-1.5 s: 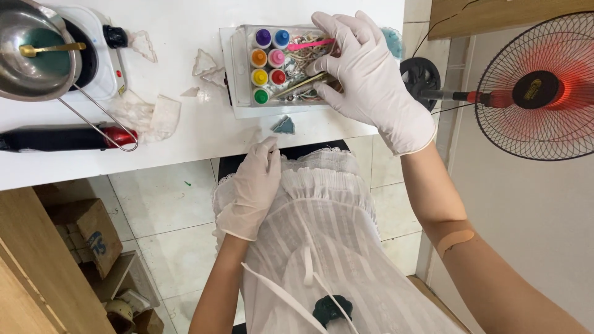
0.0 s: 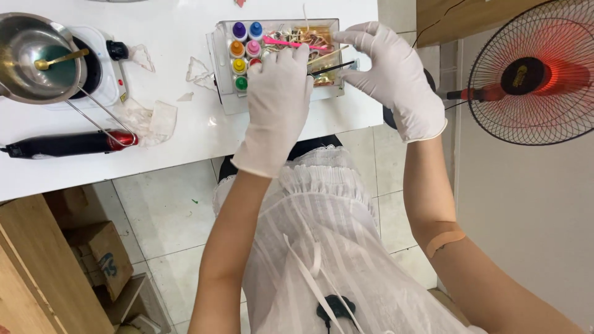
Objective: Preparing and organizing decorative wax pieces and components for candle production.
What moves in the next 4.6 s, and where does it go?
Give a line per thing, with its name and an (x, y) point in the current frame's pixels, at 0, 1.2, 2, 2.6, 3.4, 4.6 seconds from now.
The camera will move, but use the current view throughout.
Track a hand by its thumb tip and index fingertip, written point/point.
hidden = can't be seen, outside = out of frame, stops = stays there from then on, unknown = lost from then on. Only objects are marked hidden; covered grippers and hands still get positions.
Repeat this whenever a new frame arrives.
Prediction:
bunch of thin stick tools: (327, 67) hidden (317, 86) (305, 96) (306, 97) (302, 80)
left hand: (311, 79)/(303, 50) (300, 57)/(295, 51) (305, 89)/(304, 75) (322, 111)/(319, 95) (318, 112)/(318, 94) (329, 103)/(312, 71)
right hand: (343, 75)/(339, 40) (301, 54)/(312, 49) (321, 45)/(321, 33) (303, 73)/(291, 64) (301, 81)/(304, 65) (322, 65)/(327, 54)

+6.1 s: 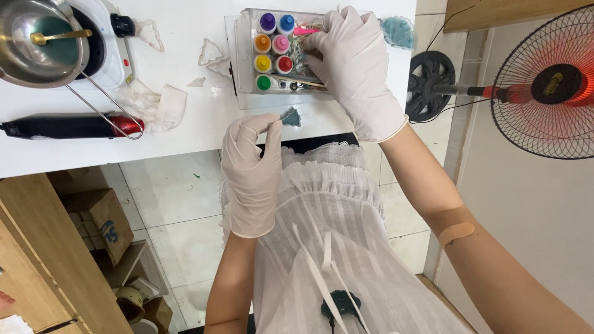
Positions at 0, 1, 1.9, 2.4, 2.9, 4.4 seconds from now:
short white wick piece: (281, 119) (283, 124) (278, 120) (264, 114) (251, 109) hidden
left hand: (277, 124)/(271, 120) (281, 129)/(275, 125) (276, 125)/(270, 123) (246, 123)/(239, 127) (251, 116)/(243, 116) (262, 138)/(255, 136)
right hand: (313, 60)/(315, 45) (346, 29)/(357, 34) unknown

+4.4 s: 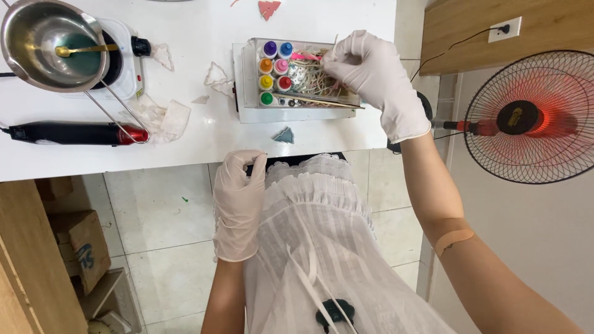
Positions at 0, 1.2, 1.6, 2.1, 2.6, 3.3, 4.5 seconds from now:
left hand: (262, 159)/(257, 157) (253, 162)/(251, 158) (270, 165)/(267, 163) (273, 160)/(269, 159) (271, 160)/(267, 158) (270, 162)/(266, 158) (278, 155)/(274, 149)
right hand: (325, 66)/(333, 63) (341, 55)/(341, 55) (314, 88)/(314, 79) (294, 88)/(298, 76) (320, 77)/(326, 70) (325, 88)/(314, 73) (328, 80)/(333, 73)

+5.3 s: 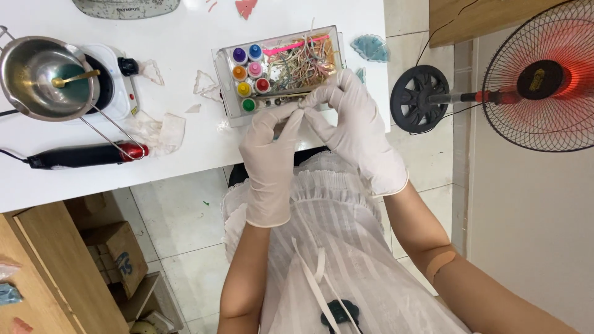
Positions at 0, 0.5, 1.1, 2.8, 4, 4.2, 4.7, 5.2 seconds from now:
clear plastic box of dye bottles and wicks: (281, 74) (281, 74) (286, 60) hidden hidden hidden hidden hidden
teal wax tree piece: (283, 136) (283, 136) (283, 136) (283, 136) (297, 138) (264, 137) (233, 138) (237, 138)
teal wax tree piece: (360, 74) (360, 74) (360, 74) (360, 74) (297, 119) (282, 129) (284, 120) (320, 63)
left hand: (300, 117)/(293, 107) (267, 142)/(264, 135) (238, 154)/(237, 149) (263, 69)/(254, 54) (272, 150)/(282, 133) (246, 149)/(255, 133) (205, 161)/(218, 136) (246, 176)/(218, 144)
right hand: (308, 111)/(312, 102) (319, 82)/(324, 58) (323, 89)/(318, 7) unknown

